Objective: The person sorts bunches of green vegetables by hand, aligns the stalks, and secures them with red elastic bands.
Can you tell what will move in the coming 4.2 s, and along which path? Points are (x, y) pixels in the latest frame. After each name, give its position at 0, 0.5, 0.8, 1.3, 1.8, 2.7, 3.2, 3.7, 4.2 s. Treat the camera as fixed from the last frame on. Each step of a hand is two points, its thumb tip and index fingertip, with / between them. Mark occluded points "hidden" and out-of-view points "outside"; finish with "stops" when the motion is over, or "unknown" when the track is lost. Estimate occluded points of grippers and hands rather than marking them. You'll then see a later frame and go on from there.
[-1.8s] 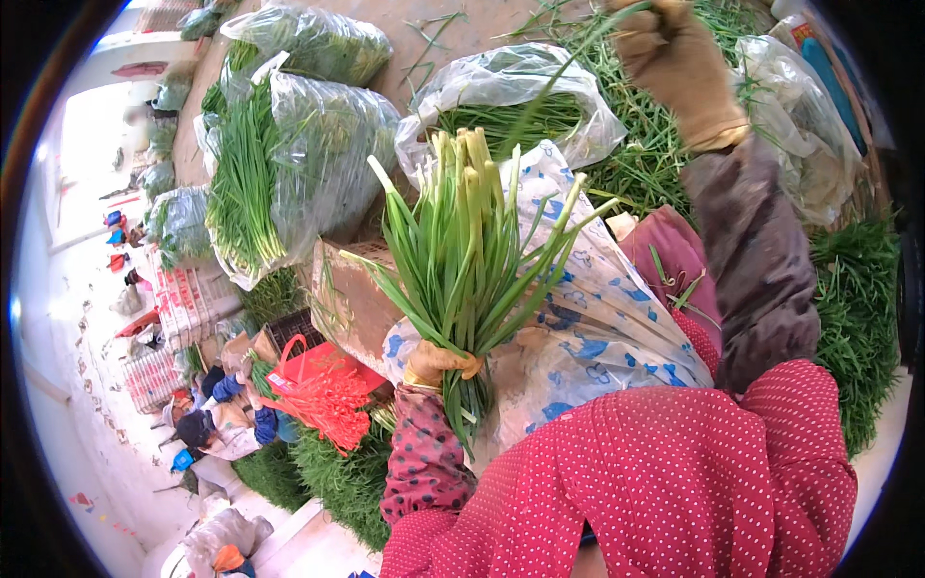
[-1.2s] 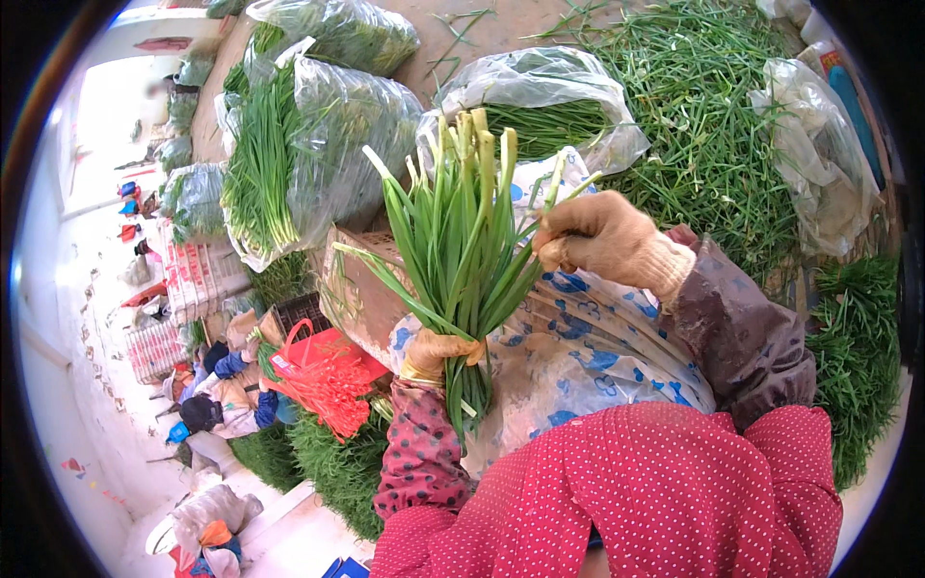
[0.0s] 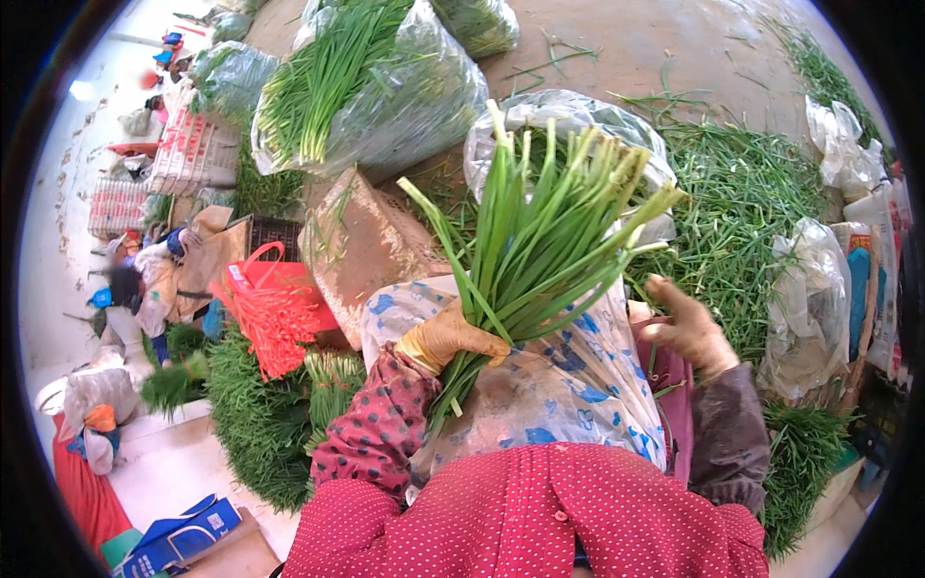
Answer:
first bunch of green garlic chives: (528, 260) (560, 289) (565, 311) (543, 322) (548, 319) (749, 133) (661, 180) (513, 290) (484, 260)
left hand: (504, 352)/(525, 311) (518, 381)/(533, 337) (511, 400)/(530, 361) (509, 331)/(509, 267) (529, 295)/(530, 276) (437, 240)/(420, 210) (413, 223)/(425, 98) (443, 220)/(580, 209) (469, 191)/(478, 141)
right hand: (647, 329)/(662, 271) (657, 232)/(635, 172) (645, 249)/(581, 180) (595, 216)/(575, 194) (597, 221)/(581, 206) unknown

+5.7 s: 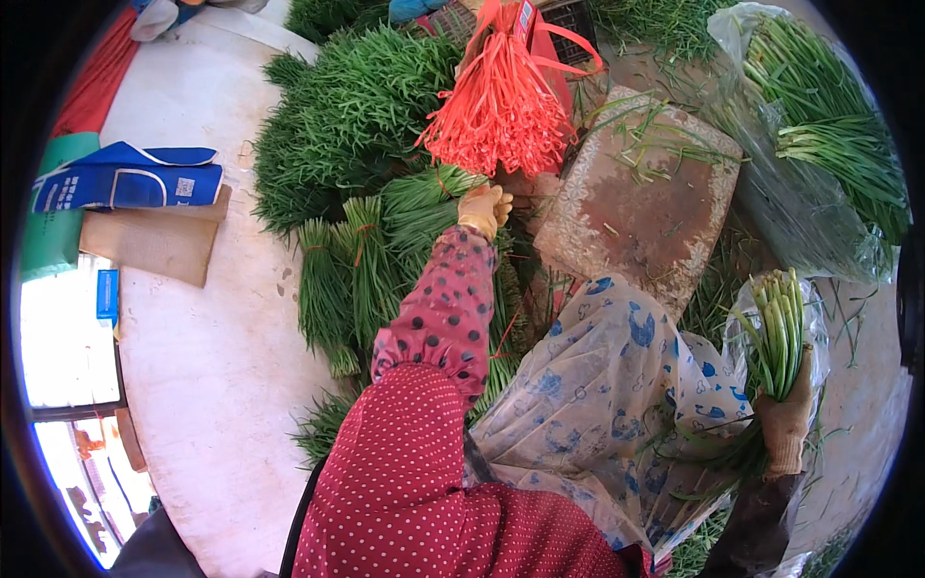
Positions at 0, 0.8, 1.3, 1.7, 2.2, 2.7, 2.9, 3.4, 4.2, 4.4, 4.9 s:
first bunch of green garlic chives: (773, 397) (772, 402) (772, 381) (776, 319) (681, 245) (654, 241) (690, 274) stops
red elastic band: hidden (504, 192) (567, 275) (643, 212) (614, 241) (614, 241) (614, 241) hidden hidden hidden hidden
left hand: (496, 188)/(494, 186) (508, 222)/(504, 229) (562, 227)/(560, 230) (668, 160)/(678, 149) (657, 117)/(669, 82) (586, 224)/(635, 176) (593, 205)/(654, 175) (707, 408)/(738, 419) (710, 434)/(719, 440) (706, 423)/(710, 415) (728, 394)/(732, 391)
right hand: (772, 381)/(806, 340) (767, 382)/(802, 343) (768, 367)/(798, 317) (773, 313)/(775, 266) (659, 217)/(660, 190) (699, 262)/(711, 228) (770, 373)/(777, 362) (688, 453)/(686, 451) (712, 442)/(728, 444) (712, 436)/(734, 444) (713, 438)/(733, 437)

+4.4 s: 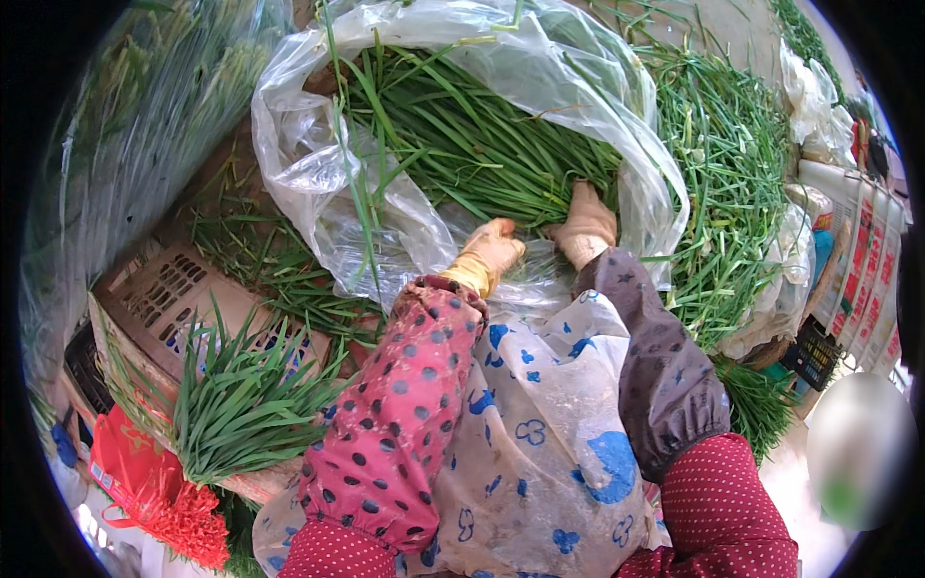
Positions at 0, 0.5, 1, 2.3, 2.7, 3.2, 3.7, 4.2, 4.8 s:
second bunch of green garlic chives: hidden (479, 150) (478, 154) (425, 197) (421, 196) (435, 187) (451, 165) (440, 175) (441, 170)
left hand: (520, 246)/(515, 222) (482, 200)/(480, 186) (534, 212)/(544, 204) (440, 258)/(473, 243) (445, 261)/(480, 246) (456, 223)/(488, 220) (480, 220)/(506, 220) (479, 238)/(501, 225) (484, 226)/(514, 223)
right hand: (549, 228)/(579, 183) (555, 225)/(565, 187) (545, 240)/(558, 187) (549, 248)/(542, 235) (539, 228)/(539, 217) (556, 285)/(542, 264) (559, 292)/(558, 286) (526, 210)/(547, 208) (486, 265)/(496, 214)

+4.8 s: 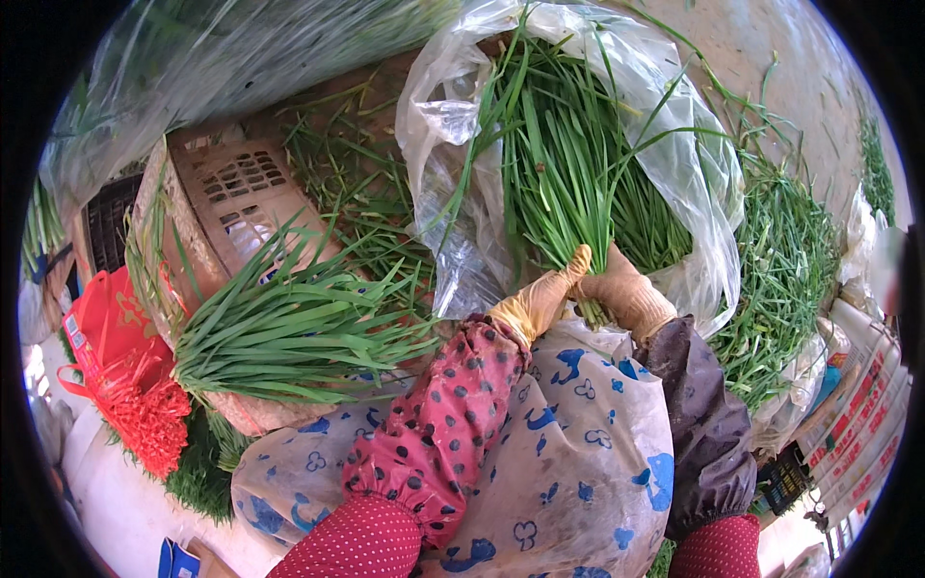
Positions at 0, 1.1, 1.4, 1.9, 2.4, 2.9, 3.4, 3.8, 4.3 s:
second bunch of green garlic chives: (564, 188) (565, 197) (560, 197) (812, 160) (672, 226) (606, 181) hidden outside outside
left hand: (581, 253)/(600, 260) (610, 258)/(633, 234) (599, 253)/(611, 233) (724, 266)/(703, 103) (633, 194)/(613, 123) (585, 281)/(489, 135) (730, 556)/(773, 475) outside/(708, 543) outside
right hand: (572, 287)/(590, 246) (663, 365)/(667, 277) (628, 382)/(651, 277) (758, 234)/(751, 144) (644, 211)/(634, 161) (622, 165)/(622, 152) unknown

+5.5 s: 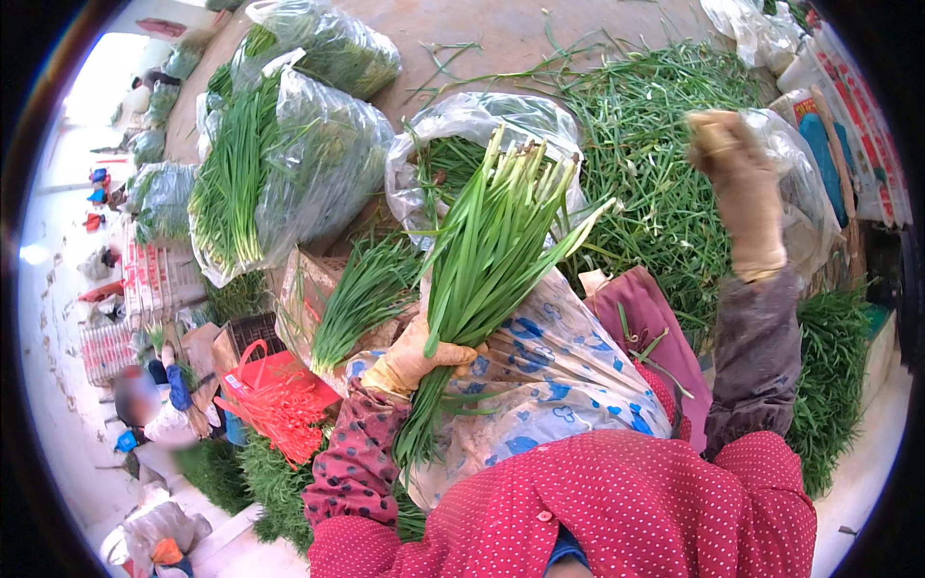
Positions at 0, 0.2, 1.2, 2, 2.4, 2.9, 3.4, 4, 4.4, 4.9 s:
second bunch of green garlic chives: (480, 275) (486, 266) (490, 262) (517, 264) (515, 254) (518, 272) (515, 292) (512, 302) (507, 305) (504, 306)
left hand: (474, 357)/(482, 328) (477, 353)/(484, 323) (456, 359)/(459, 319) (458, 327)/(458, 267) (465, 330)/(454, 273) (472, 334)/(478, 280) (458, 328)/(492, 284) (455, 319)/(506, 287) stops
right hand: (709, 136)/(699, 122) (560, 219)/(570, 173) (538, 257)/(529, 228) (632, 179)/(629, 173) (606, 273)/(602, 280) (680, 194)/(677, 194) (571, 223)/(586, 212) (683, 184)/(696, 175) (588, 236)/(591, 224) (637, 252)/(639, 243)

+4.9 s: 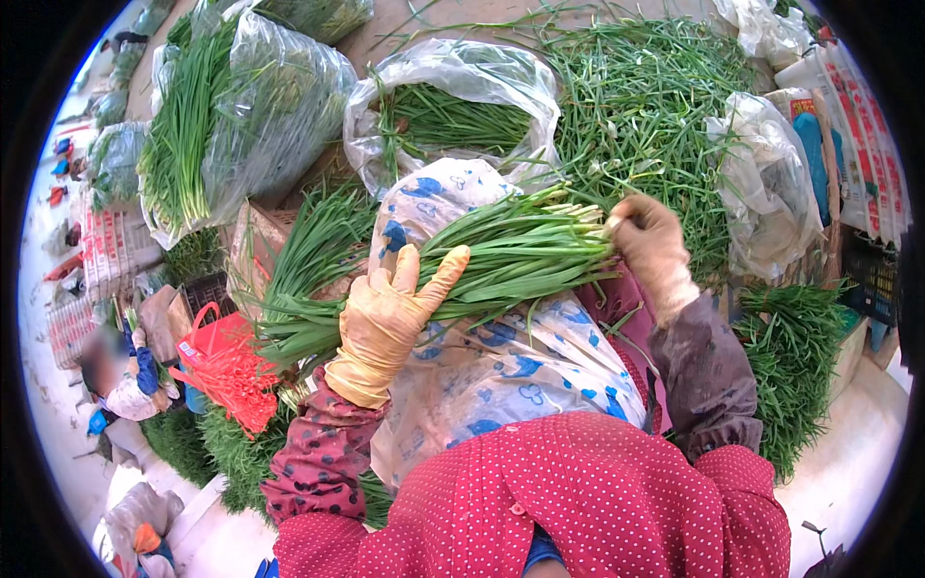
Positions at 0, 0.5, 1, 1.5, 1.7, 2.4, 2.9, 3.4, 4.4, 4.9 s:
second bunch of green garlic chives: (465, 269) (456, 269) (452, 269) (441, 275) (440, 274) (466, 269) (448, 253) (455, 247) (432, 260) (420, 259)
left hand: (408, 287)/(463, 251) (412, 284)/(468, 254) (414, 286)/(468, 263) (417, 282)/(469, 256) (408, 280)/(464, 255) (375, 310)/(411, 271) (388, 311)/(385, 260) (390, 317)/(390, 268) (403, 366)/(416, 321) (398, 368)/(418, 313)
right hand: (615, 219)/(617, 210) (567, 204)/(549, 187) (581, 163)/(577, 157) (502, 228)/(493, 210) (538, 156)/(534, 148) (689, 165)/(699, 145) (570, 237)/(536, 174) (594, 114)/(577, 107) (597, 68)/(589, 72) (506, 126)/(498, 111)

